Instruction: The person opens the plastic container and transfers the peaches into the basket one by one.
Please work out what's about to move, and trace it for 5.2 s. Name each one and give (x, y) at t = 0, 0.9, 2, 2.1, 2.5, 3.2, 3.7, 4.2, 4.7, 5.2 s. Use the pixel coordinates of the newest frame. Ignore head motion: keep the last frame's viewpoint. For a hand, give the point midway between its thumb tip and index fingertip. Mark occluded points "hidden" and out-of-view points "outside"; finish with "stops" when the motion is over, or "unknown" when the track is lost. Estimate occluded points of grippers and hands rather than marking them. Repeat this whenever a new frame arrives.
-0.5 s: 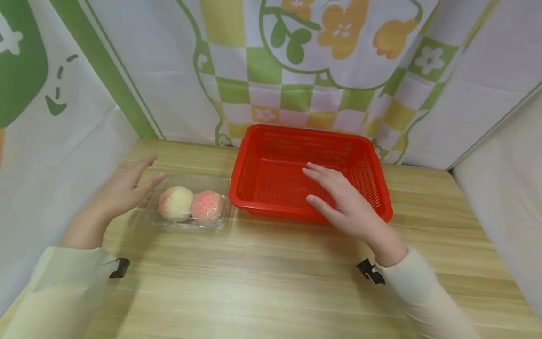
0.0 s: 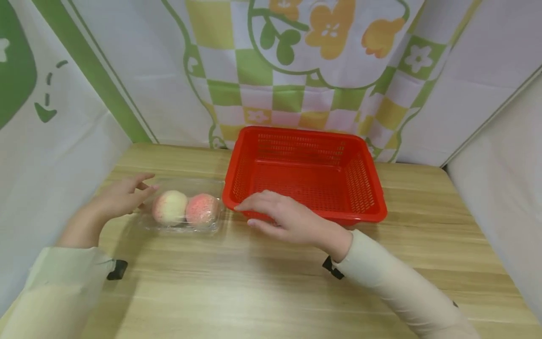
clear plastic clamshell container: (183, 206) (183, 207) (178, 210) (176, 212) (175, 219) (179, 228) (187, 237) (197, 244) (215, 247) (235, 249)
pink peach: (201, 210) (202, 211) (197, 214) (196, 215) (196, 222) (201, 233) (209, 241) (217, 249) (235, 252) (254, 254)
pale yellow peach with pink blush: (170, 207) (170, 208) (164, 212) (163, 214) (162, 221) (165, 231) (173, 239) (182, 245) (199, 249) (219, 251)
left hand: (152, 179) (143, 192) (141, 201) (140, 201) (139, 207) (139, 217) (147, 223) (154, 229) (170, 231) (190, 235)
right hand: (236, 217) (214, 220) (208, 217) (208, 218) (208, 226) (214, 234) (223, 241) (231, 248) (250, 251) (270, 253)

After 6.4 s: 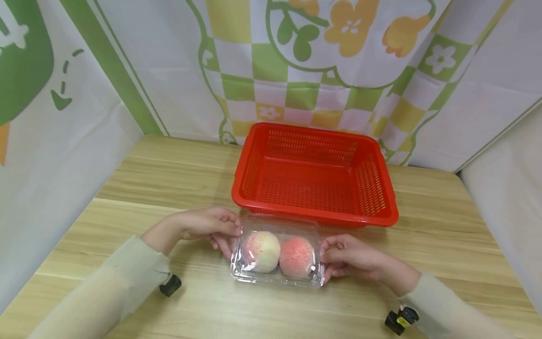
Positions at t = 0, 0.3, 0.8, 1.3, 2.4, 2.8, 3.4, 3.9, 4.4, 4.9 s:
clear plastic clamshell container: (278, 250) (280, 250) (280, 250) (279, 249) (279, 249) (281, 248) (281, 248) (284, 247) (290, 251) (289, 250)
left hand: (233, 234) (236, 233) (230, 237) (228, 246) (229, 258) (228, 259) (229, 259) (228, 257) (235, 270) (235, 268)
right hand: (313, 256) (316, 255) (317, 254) (288, 248) (240, 254) (241, 254) (232, 251) (229, 254) (239, 271) (243, 268)

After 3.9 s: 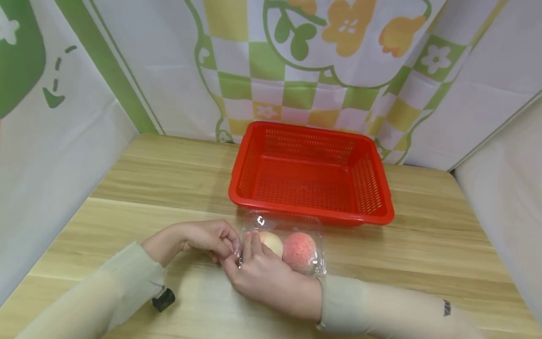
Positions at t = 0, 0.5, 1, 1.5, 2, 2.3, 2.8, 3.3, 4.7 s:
left hand: (225, 256) (232, 270) (233, 267) (235, 261) (237, 259) (237, 260) (237, 259) (238, 258) (232, 263)
right hand: (227, 253) (237, 270) (241, 268) (242, 253) (269, 257) (298, 257) (303, 254) (303, 249) (308, 224)

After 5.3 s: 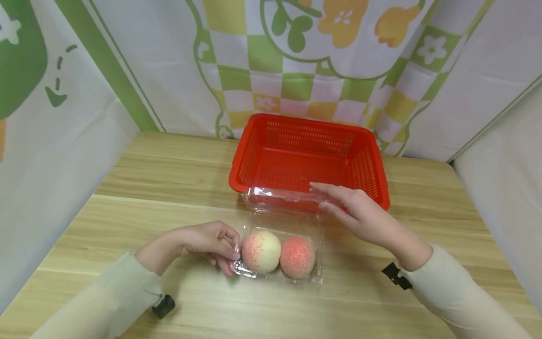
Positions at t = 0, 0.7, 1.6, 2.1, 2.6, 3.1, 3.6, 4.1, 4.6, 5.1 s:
pink peach: (297, 256) (297, 256) (297, 256) (304, 254) (303, 253) (304, 252) (304, 252) (310, 245) (314, 239) (327, 239)
left hand: (230, 255) (231, 254) (233, 255) (235, 255) (240, 237) stops
right hand: (307, 196) (345, 202) (298, 243) (289, 247) (287, 250) (286, 252) (287, 253) (292, 247) (298, 242) (311, 243)

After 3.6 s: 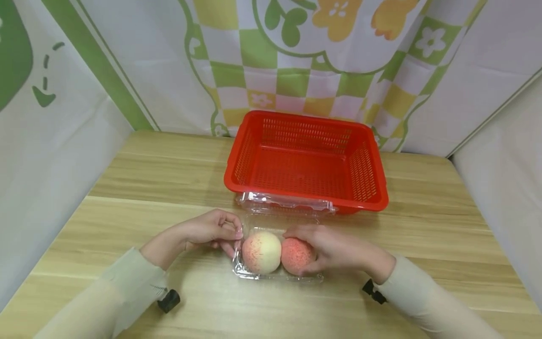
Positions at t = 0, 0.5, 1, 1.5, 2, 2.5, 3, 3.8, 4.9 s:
pink peach: (298, 255) (302, 249) (307, 245) (320, 245) (347, 239) (366, 215) (367, 185) (341, 186) (343, 193)
right hand: (284, 253) (289, 247) (295, 242) (308, 242) (333, 237) (355, 212) (356, 181) (326, 184) (328, 185)

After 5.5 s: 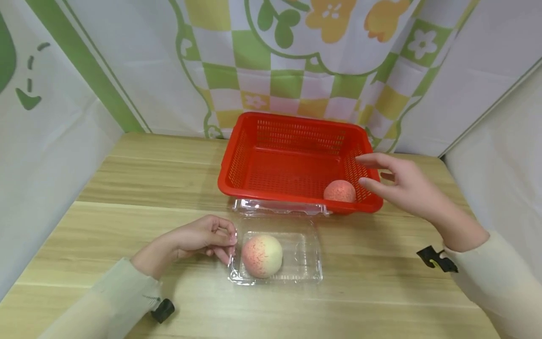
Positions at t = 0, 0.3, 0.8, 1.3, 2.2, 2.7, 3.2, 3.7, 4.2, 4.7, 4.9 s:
pale yellow peach with pink blush: (262, 256) (262, 256) (262, 256) (262, 256) (262, 256) (262, 257) (262, 258) (267, 258) (277, 249) (300, 246) (313, 246)
right hand: (348, 173) (347, 177) (334, 209) (287, 250) (256, 249) (251, 252) (250, 254) (256, 254) (265, 245) (289, 242) (301, 242)

